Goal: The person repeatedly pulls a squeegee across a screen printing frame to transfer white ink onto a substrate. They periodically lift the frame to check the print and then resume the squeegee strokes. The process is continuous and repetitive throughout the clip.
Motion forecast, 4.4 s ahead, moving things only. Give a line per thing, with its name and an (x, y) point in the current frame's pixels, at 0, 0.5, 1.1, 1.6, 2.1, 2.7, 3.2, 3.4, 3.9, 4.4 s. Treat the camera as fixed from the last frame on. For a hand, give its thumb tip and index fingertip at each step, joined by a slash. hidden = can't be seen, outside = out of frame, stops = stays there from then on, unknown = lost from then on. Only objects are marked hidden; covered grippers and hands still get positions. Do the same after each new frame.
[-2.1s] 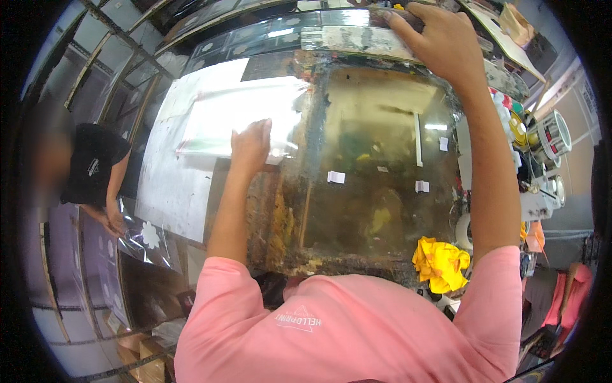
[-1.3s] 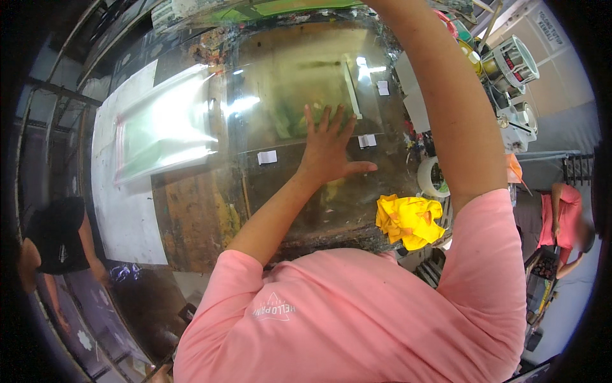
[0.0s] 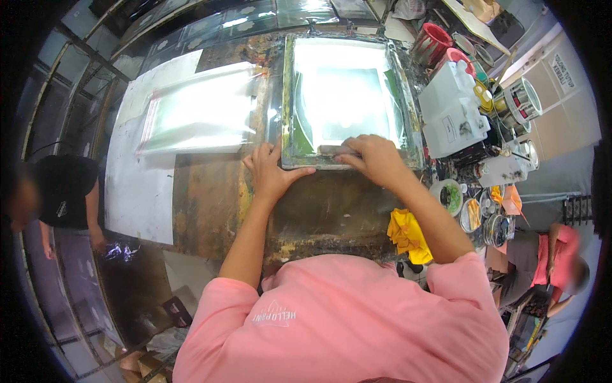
screen printing frame: (346, 101) (343, 100) (344, 97) (337, 57) (350, 45) (364, 31) (333, 24) (335, 24) (341, 24) (353, 26)
wooden squeegee: (349, 150) (341, 69) (354, 135) (359, 36) hidden hidden (356, 1) (357, 3) hidden hidden
clear plastic sheet: hidden hidden hidden (337, 112) (337, 112) (317, 95) (165, 135) (150, 152) stops
clear plastic sheet: hidden hidden hidden hidden hidden hidden hidden hidden (198, 112) (220, 110)
left hand: (312, 172)/(280, 137) (313, 177)/(278, 134) (312, 164)/(277, 130) (291, 132)/(273, 111) (292, 162)/(280, 144) (249, 107)/(238, 95) (122, 167)/(109, 164) (179, 146)/(161, 140) (228, 113)/(225, 116) (267, 110)/(267, 105)
right hand: (339, 158)/(350, 149) (331, 75)/(339, 70) (343, 135)/(356, 125) (344, 34)/(371, 40) outside/(370, 6) (340, 2)/(366, 7) (344, 2)/(375, 14) outside/(377, 10) (342, 2)/(371, 12) outside/(366, 7)

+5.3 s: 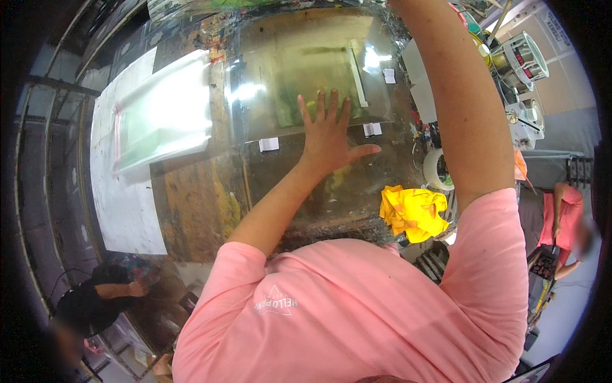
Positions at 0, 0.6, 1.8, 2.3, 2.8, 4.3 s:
screen printing frame: (296, 3) outside (314, 72) (313, 70) (312, 67) outside
wooden squeegee: hidden hidden (327, 89) (309, 31) (326, 114) outside
clear plastic sheet: (311, 88) (303, 89) hidden hidden hidden (122, 157)
left hand: (376, 151)/(345, 97) (373, 149)/(345, 101) (293, 163)/(253, 128) (294, 160)/(245, 123) (287, 144)/(241, 114) (117, 192)/(101, 191)
right hand: outside outside (308, 104)/(312, 86) (294, 39)/(302, 28) (312, 122)/(326, 106) outside

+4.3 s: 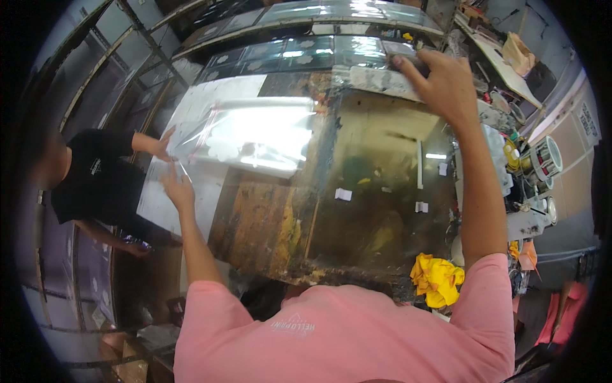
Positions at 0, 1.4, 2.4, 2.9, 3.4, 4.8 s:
screen printing frame: (406, 84) (414, 81) (408, 88) (409, 126) (393, 150) (393, 118)
wooden squeegee: (416, 65) (415, 59) (414, 94) (413, 110) (393, 195) (412, 108)
clear plastic sheet: (228, 144) (150, 296) hidden hidden hidden hidden
clear plastic sheet: hidden (323, 138) (384, 161) stops
left hand: (185, 171)/(171, 161) (364, 165)/(361, 157) (424, 223)/(411, 178) (361, 144)/(336, 125) (351, 214)/(329, 180) (371, 179)/(331, 140)
right hand: (397, 62)/(421, 64) (396, 57)/(420, 60) (395, 36)/(421, 48) (393, 103)/(415, 100) (381, 202)/(387, 189) (400, 109)/(416, 103)

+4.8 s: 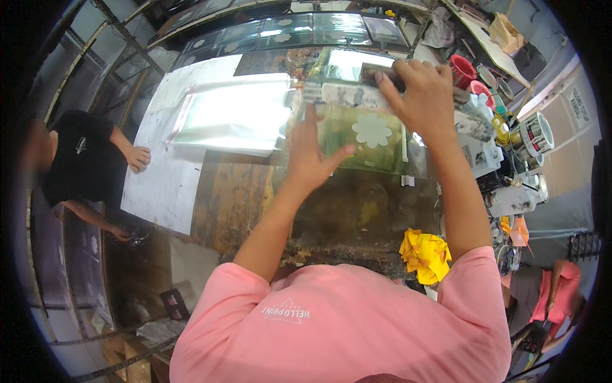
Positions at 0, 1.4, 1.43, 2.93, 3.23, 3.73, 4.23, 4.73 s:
screen printing frame: (373, 88) (378, 53) (378, 55) (386, 63) (383, 63) (382, 64) (376, 122) (377, 109)
wooden squeegee: (394, 77) (395, 34) (396, 36) hidden hidden hidden (383, 149) (392, 121)
clear plastic sheet: hidden (233, 114) (233, 114) (363, 135) (363, 135) (364, 134) (363, 146) (361, 160)
left hand: (353, 153)/(310, 115) (266, 142)/(259, 125) (267, 139)/(261, 124) (412, 205)/(403, 155) (412, 203)/(400, 152) (409, 188)/(396, 143) (342, 176)/(314, 144) (345, 155)/(305, 120)
right hand: (381, 78)/(398, 72) (386, 41)/(405, 35) (386, 40)/(404, 33) (380, 16)/(404, 28) (378, 18)/(405, 31) (378, 21)/(403, 29) (370, 154)/(381, 149) (380, 128)/(391, 113)

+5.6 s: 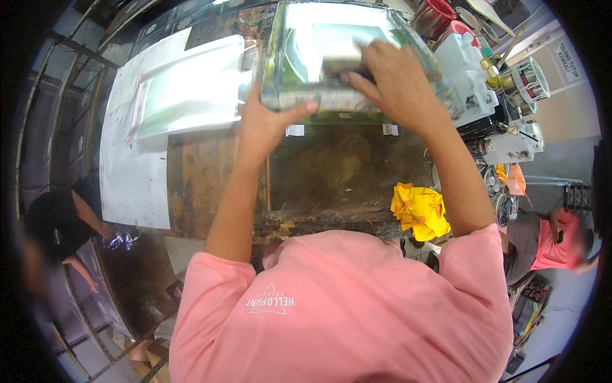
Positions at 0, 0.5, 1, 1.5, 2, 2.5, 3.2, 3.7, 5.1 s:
screen printing frame: (344, 56) (346, 72) (344, 71) (350, 69) (356, 2) outside outside outside outside
wooden squeegee: (365, 69) (355, 106) (342, 35) (358, 107) outside outside outside hidden hidden
clear plastic sheet: (339, 117) (339, 117) (339, 117) (339, 117) (339, 117) (318, 61) (151, 123) hidden hidden
clear plastic sheet: hidden hidden hidden hidden hidden hidden (188, 90) (268, 76) (335, 83)
left hand: (312, 108)/(270, 77) (312, 153)/(278, 116) (315, 150)/(273, 110) (313, 129)/(273, 98) (310, 135)/(272, 101) (258, 81)/(234, 64) (206, 135)/(182, 113) (316, 97)/(305, 81) (372, 118)/(339, 81)
right hand: (346, 77)/(356, 55) (340, 114)/(346, 100) (327, 41)/(334, 32) (339, 108)/(353, 94) outside outside outside outside outside

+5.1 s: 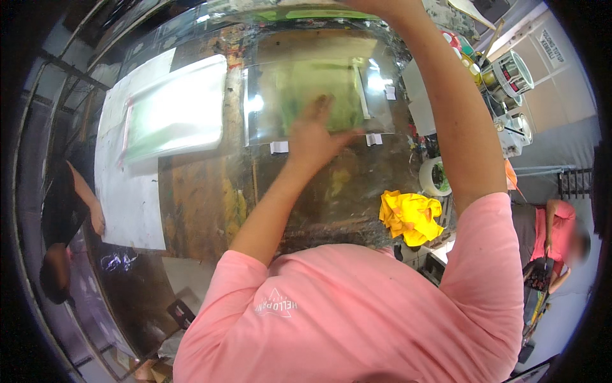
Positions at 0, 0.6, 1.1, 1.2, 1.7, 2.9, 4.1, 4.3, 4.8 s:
screen printing frame: (316, 10) (326, 83) (325, 84) (326, 82) (326, 77) outside outside outside outside
wooden squeegee: hidden (339, 137) (321, 46) (319, 37) (337, 127) outside outside outside outside
clear plastic sheet: (316, 98) hidden hidden hidden hidden (336, 61) (54, 219) stops
clear plastic sheet: hidden (176, 111) (176, 111) (176, 111) (176, 111) (176, 111) (176, 111) (177, 112) (204, 110)
left hand: (354, 129)/(320, 95) (298, 162)/(262, 133) (297, 166)/(261, 131) (299, 166)/(260, 130) (296, 158)/(259, 126) (248, 100)/(232, 83) (219, 140)/(208, 125) (207, 130)/(194, 117) (262, 113)/(254, 105)
right hand: outside (323, 147)/(333, 135) (306, 53)/(313, 46) (305, 46)/(313, 39) (324, 134)/(336, 120) outside outside outside outside

